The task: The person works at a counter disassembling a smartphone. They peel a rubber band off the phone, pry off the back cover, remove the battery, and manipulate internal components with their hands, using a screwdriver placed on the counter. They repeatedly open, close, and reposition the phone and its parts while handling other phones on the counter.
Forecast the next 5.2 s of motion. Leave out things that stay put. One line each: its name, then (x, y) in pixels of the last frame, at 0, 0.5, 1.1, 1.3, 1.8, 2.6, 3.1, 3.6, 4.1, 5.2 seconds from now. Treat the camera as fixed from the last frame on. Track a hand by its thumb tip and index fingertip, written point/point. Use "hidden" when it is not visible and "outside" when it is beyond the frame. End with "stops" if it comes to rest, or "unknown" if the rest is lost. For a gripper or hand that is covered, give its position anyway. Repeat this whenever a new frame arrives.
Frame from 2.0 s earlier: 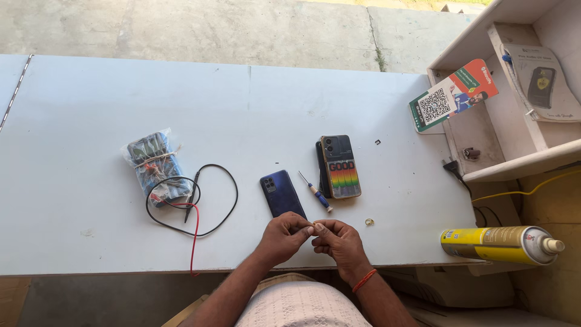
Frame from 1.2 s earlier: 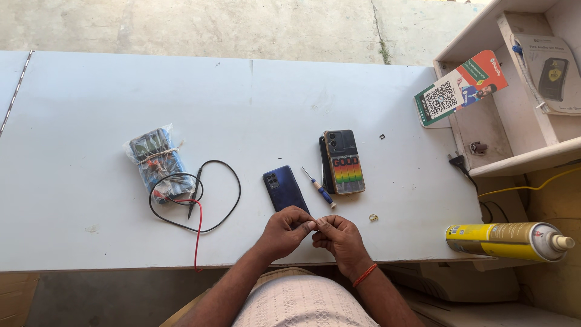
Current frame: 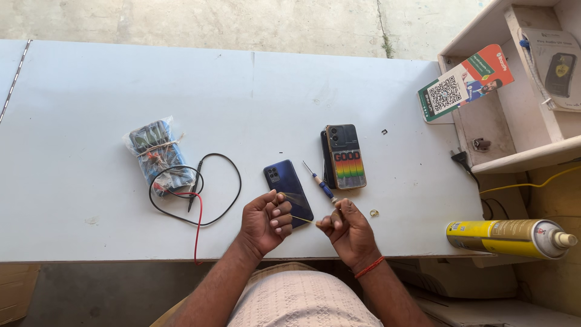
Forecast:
blue smartphone: (288, 192) (288, 192) (288, 192) (288, 192) (288, 192) (288, 192) (286, 192) (286, 190) (288, 198) (294, 208)
yellow rubber band: (300, 216) (264, 180) (229, 159) stops
yellow rubber band: (374, 213) (374, 213) (374, 214) (360, 215) (317, 219) (305, 209) (302, 200) (299, 192) (306, 204) (332, 206)
left hand: (273, 191)/(276, 200) (264, 181)/(265, 182) (258, 182)/(236, 161) (271, 181)/(262, 173) (321, 222)/(315, 227) (294, 196)/(288, 211) (274, 184)/(251, 173) (281, 187)/(264, 179) (266, 181)/(268, 192) (280, 195)/(290, 196)
right hand: (347, 199)/(337, 205) (311, 210)/(311, 219) (376, 216)/(380, 210) (369, 216)/(372, 217) (319, 220)/(321, 223) (335, 220)/(325, 225) (282, 224)/(297, 186) (294, 225)/(297, 193) (302, 221)/(298, 199) (334, 197)/(326, 185)

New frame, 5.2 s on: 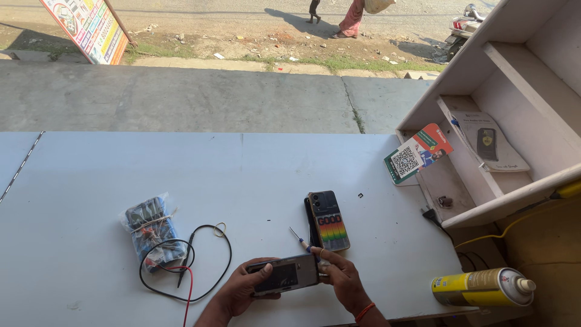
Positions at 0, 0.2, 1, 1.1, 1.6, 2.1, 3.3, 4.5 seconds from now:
blue smartphone: (283, 274) (280, 267) (276, 267) (275, 264) (279, 261) (277, 260) (265, 248) (287, 272)
yellow rubber band: (320, 270) (322, 261) (289, 261) (275, 263) (281, 258) (279, 252) (268, 258) (298, 273)
left hand: (269, 262)/(280, 263) (265, 257)/(274, 258) (259, 258)/(270, 255) (257, 255)/(269, 253) (265, 254)/(273, 252) (266, 256)/(273, 250) (250, 247)/(258, 242) (284, 279)/(292, 268)
right hand: (322, 261)/(314, 249) (325, 258)/(322, 246) (285, 262)/(286, 266) (287, 262)/(284, 271) (279, 276)/(286, 267) (278, 263)/(285, 264) (290, 312)/(304, 317) (315, 259)/(316, 266)

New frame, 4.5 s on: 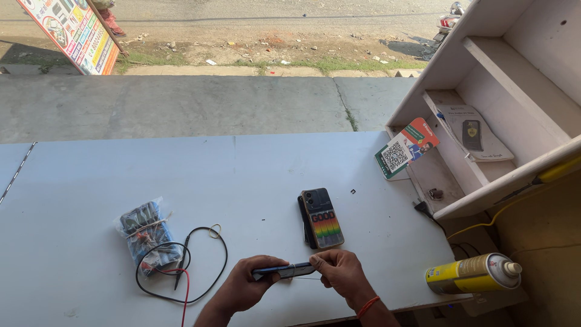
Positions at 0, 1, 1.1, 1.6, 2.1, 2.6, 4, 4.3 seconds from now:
blue smartphone: (284, 271) (271, 254) (284, 259) (289, 273) (287, 274) (286, 272) (295, 257) (299, 262)
yellow rubber band: (295, 271) (282, 247) (293, 250) (297, 261) (293, 266) (291, 263) (301, 253) (305, 259)
left hand: (281, 278)/(288, 266) (255, 251)/(265, 243) (257, 250)/(274, 245) (236, 245)/(281, 253) (273, 263)/(275, 259) (274, 258)/(274, 260) (278, 274)/(283, 275) (280, 277)/(284, 274)
right hand: (311, 256)/(313, 263) (307, 261)/(319, 250) (302, 263)/(305, 264) (302, 270)/(301, 278) (292, 279)/(293, 277) (302, 264)/(293, 275) (297, 274)/(298, 265) (292, 280)/(295, 276)

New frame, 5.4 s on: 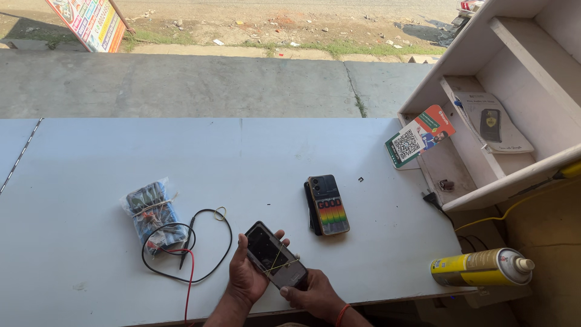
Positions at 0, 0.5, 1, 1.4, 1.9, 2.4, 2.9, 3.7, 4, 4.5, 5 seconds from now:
blue smartphone: (274, 258) (268, 257) (271, 257) (272, 256) (274, 257) (274, 255) (275, 254) (287, 233) stops
phone in rainbow GOOD case: (329, 204) (329, 204) (329, 204) (329, 204) (329, 204) (329, 204) (329, 204) (329, 202) (327, 200) (328, 228) (323, 241)
yellow rubber band: (279, 264) (272, 266) (276, 266) (277, 266) (278, 268) (278, 267) (279, 266) (289, 242) stops
left hand: (239, 235)/(266, 233) (225, 233)/(272, 229) (234, 228)/(279, 233) (239, 226)/(282, 231) (244, 224)/(285, 236) (244, 225)/(282, 233) (242, 228)/(280, 233) (288, 252)/(281, 228) (288, 251)/(281, 231) stops
right hand: (283, 285)/(290, 288) (286, 274)/(289, 278) (290, 272)/(289, 280) (290, 273)/(289, 280) (291, 276)/(291, 283) (292, 276)/(291, 282) (293, 274)/(291, 280) (320, 226)/(331, 227) (317, 209)/(341, 190) (341, 234)/(324, 209) (342, 245)/(311, 228)

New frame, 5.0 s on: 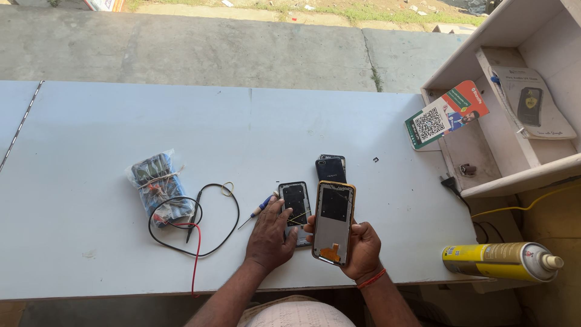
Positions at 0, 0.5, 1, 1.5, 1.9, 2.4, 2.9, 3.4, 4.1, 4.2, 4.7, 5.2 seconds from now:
blue smartphone: (296, 213) (296, 210) (289, 206) (282, 190) stops
phone in rainbow GOOD case: (333, 223) (321, 239) (309, 207) (293, 206) (293, 206) (293, 206) (293, 206) (293, 206) (293, 206) (293, 206) hidden hidden
black phone back cover: (331, 172) (331, 172) (331, 172) (331, 179) (337, 199) (324, 212) (296, 206) (296, 199) stops
opened phone chassis with exposed circuits: (332, 157) (332, 157) (332, 157) (332, 157) (332, 157) (332, 157) (332, 157) (335, 176) (355, 188) (357, 187) (318, 210) (318, 215)
left hand: (295, 229)/(288, 210) (293, 227)/(288, 209) (287, 229)/(281, 198) (285, 229)/(289, 204) (292, 226)/(290, 204) (292, 227)/(290, 205) (297, 228)/(283, 199) stops
right hand: (352, 226)/(320, 208) (336, 234)/(310, 223) (299, 224)/(316, 199) (319, 192)/(343, 173) (348, 196)/(345, 179) (347, 207)/(321, 207) (299, 230)/(314, 204) (318, 186)/(346, 171) (369, 183)/(360, 187) (374, 187)/(360, 184) (337, 200)/(304, 200) (336, 205)/(306, 203)

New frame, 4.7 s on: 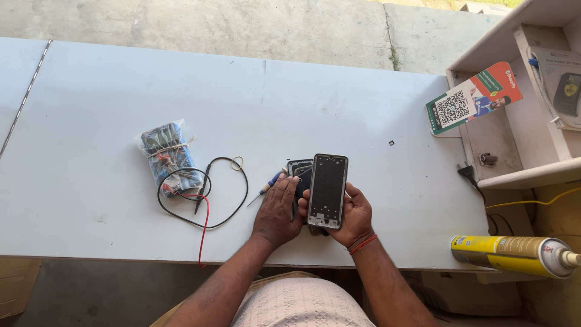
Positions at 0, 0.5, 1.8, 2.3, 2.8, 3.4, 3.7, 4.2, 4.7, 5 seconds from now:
opened phone chassis with exposed circuits: (328, 191) (321, 194) (290, 194) (293, 195) (295, 194) (296, 192) (297, 193) (296, 193) (298, 195) (324, 190)
right hand: (348, 182)/(313, 180) (346, 187)/(315, 183) (297, 214)/(320, 184) (298, 214)/(320, 184) (298, 215)/(320, 185) (298, 214)/(320, 185) (298, 215)/(320, 185) (298, 215)/(320, 185) (298, 214)/(319, 184) (308, 203)/(335, 180)

